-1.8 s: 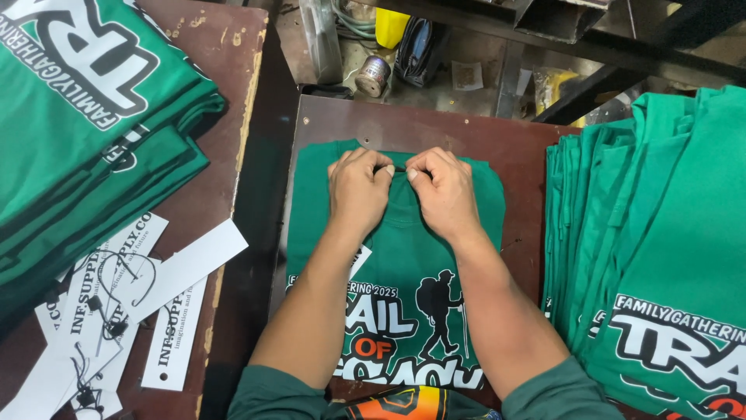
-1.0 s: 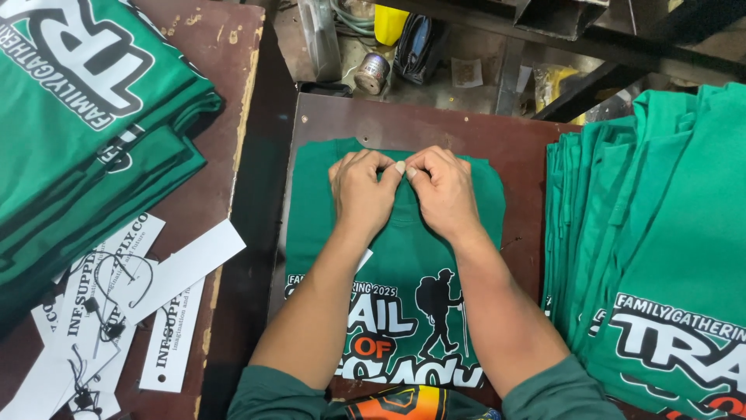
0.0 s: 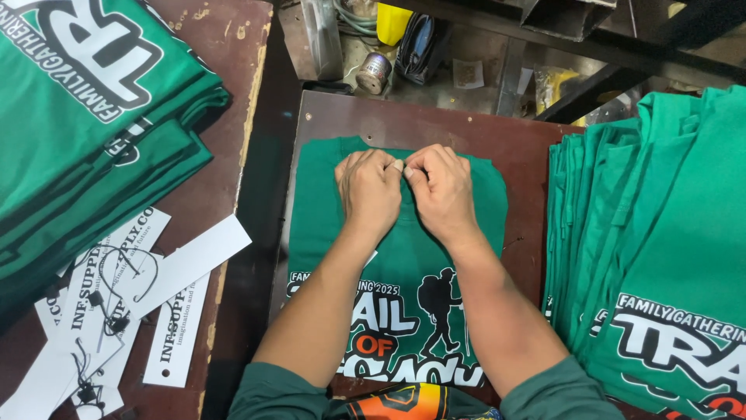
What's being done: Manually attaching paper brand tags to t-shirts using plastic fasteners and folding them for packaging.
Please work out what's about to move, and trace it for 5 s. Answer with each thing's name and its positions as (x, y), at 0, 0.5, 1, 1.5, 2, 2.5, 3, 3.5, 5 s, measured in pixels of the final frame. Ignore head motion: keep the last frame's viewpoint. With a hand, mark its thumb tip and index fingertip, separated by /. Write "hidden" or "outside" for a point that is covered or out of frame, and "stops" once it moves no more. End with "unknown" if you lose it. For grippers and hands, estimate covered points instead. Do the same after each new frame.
folded green printed t-shirt: (399, 266) (400, 265) (398, 263) (399, 281) (399, 286) (399, 286) (396, 275) stops
white paper brand tag with black string: (372, 258) (364, 255) (363, 255) (379, 230) (389, 219) (381, 203) (378, 193) stops
left hand: (398, 165)/(393, 174) (384, 167)/(391, 153) (390, 173)/(387, 168) (401, 142)/(391, 138) (410, 142)/(415, 125) (450, 222)/(451, 199) (461, 387)/(465, 340) (453, 388)/(468, 360) (421, 359)/(436, 328)
right hand: (406, 168)/(410, 174) (477, 149)/(469, 146) (473, 148)/(465, 148) (503, 164)/(495, 164) (521, 185)/(515, 177) (535, 237)/(525, 232) (510, 302)/(509, 297) (515, 303)/(514, 296) (531, 284)/(508, 251)

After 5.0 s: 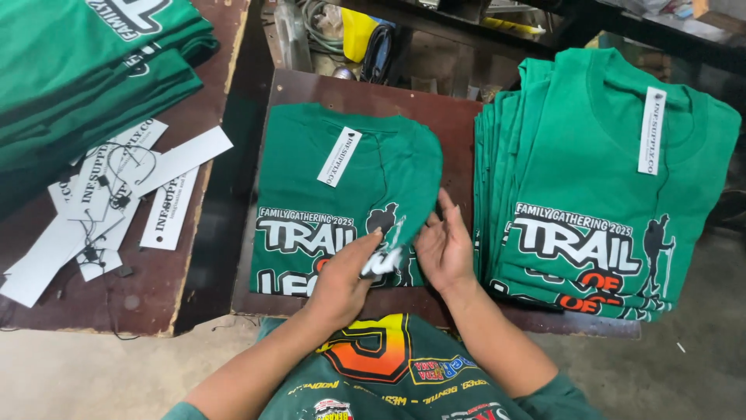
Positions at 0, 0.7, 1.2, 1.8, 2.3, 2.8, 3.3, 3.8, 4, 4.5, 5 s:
folded green printed t-shirt: (347, 201) (340, 200) (341, 200) (346, 195) (344, 194) (371, 181) (635, 154) (599, 171) (590, 169) (606, 178) (625, 188)
white paper brand tag with black string: (339, 156) (339, 156) (339, 156) (339, 156) (339, 156) (344, 102) (657, 16) (678, 60) stops
left hand: (370, 268)/(380, 236) (390, 284)/(396, 250) (375, 284)/(380, 230) (376, 255)/(387, 220) (385, 267)/(391, 209) (422, 240)/(429, 167) (712, 275)/outside (680, 272)/(709, 212) (673, 268)/(703, 218) (670, 279)/(687, 226) (726, 326)/(686, 239)
right hand: (455, 207)/(439, 186) (372, 188)/(424, 152) (391, 182)/(411, 170) (448, 192)/(406, 174) (455, 178)/(415, 160) (492, 198)/(461, 181) (629, 224)/(599, 200) (678, 236)/(653, 213) (671, 235)/(649, 213) (729, 179)/(709, 158) outside

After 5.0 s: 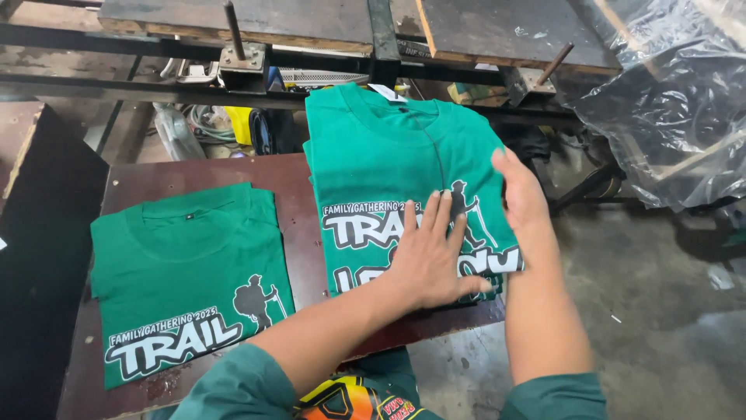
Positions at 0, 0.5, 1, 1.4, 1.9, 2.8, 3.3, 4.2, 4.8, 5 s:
folded green printed t-shirt: (414, 192) (407, 197) (407, 201) (407, 201) (407, 201) (401, 198) (398, 198) (379, 196) stops
white paper brand tag with black string: (387, 92) (389, 96) (397, 107) (403, 115) (399, 125) (384, 163) stops
left hand: (495, 282)/(463, 220) (384, 126)/(380, 98) (388, 87)/(389, 90) (388, 113)/(389, 106) (393, 119)/(383, 96) (349, 267)/(310, 228) (353, 292)/(323, 247) (358, 183)/(318, 131) (1, 267)/outside outside
right hand: (484, 151)/(486, 136) (432, 160)/(446, 150) (434, 187)/(438, 176) (438, 187)/(439, 180) (436, 192)/(437, 182) (426, 162)/(434, 125) (425, 161)/(433, 126) (428, 154)/(429, 120) (169, 200)/(146, 168) (75, 240)/(43, 219)

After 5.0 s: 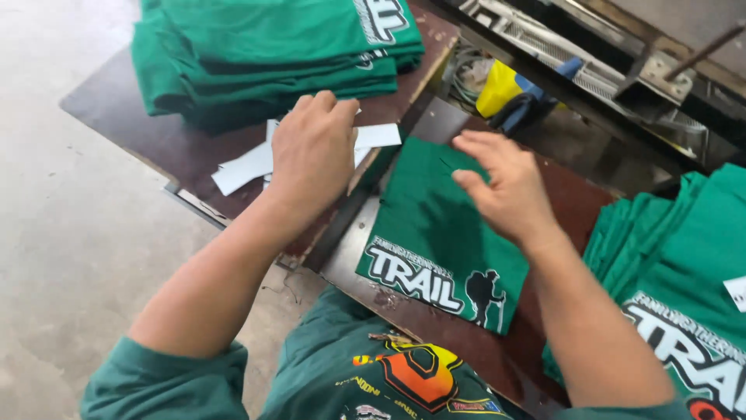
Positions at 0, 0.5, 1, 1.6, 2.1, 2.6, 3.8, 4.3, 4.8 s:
white paper brand tag with black string: (371, 136) (361, 135) (401, 86) (543, 110) (490, 162) (428, 179) (411, 182) (407, 180) (402, 185)
left hand: (350, 126)/(349, 112) (291, 108)/(304, 90) (371, 80)/(369, 76) (516, 105)/(519, 119) (474, 161)/(479, 162) (439, 193)/(416, 143) (457, 178)/(455, 180) (465, 171)/(464, 172) (464, 173)/(462, 174)
right hand: (456, 172)/(452, 144) (396, 130)/(387, 130) (441, 132)/(459, 95) (516, 183)/(494, 176) (488, 196)/(483, 191) (483, 200)/(482, 194) (492, 186)/(494, 180) (477, 182)/(477, 175) (473, 181)/(477, 183)

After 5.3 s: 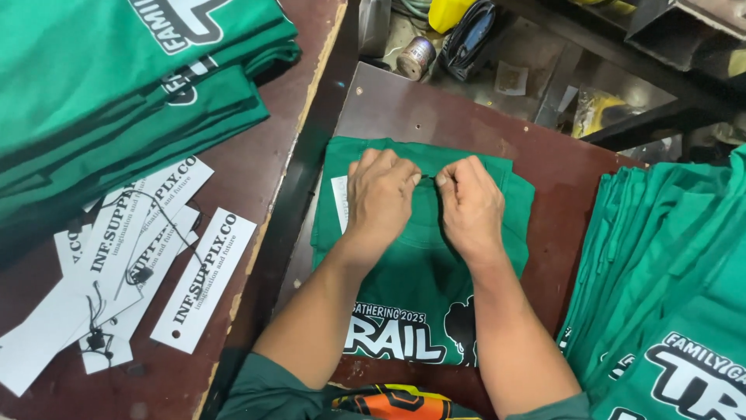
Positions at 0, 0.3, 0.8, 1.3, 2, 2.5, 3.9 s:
right hand: (439, 174)/(444, 183) (437, 174)/(443, 182) (441, 171)/(441, 168) (435, 173)/(432, 180) (434, 184)/(437, 174) (433, 178)/(439, 183) (438, 179)/(445, 184)

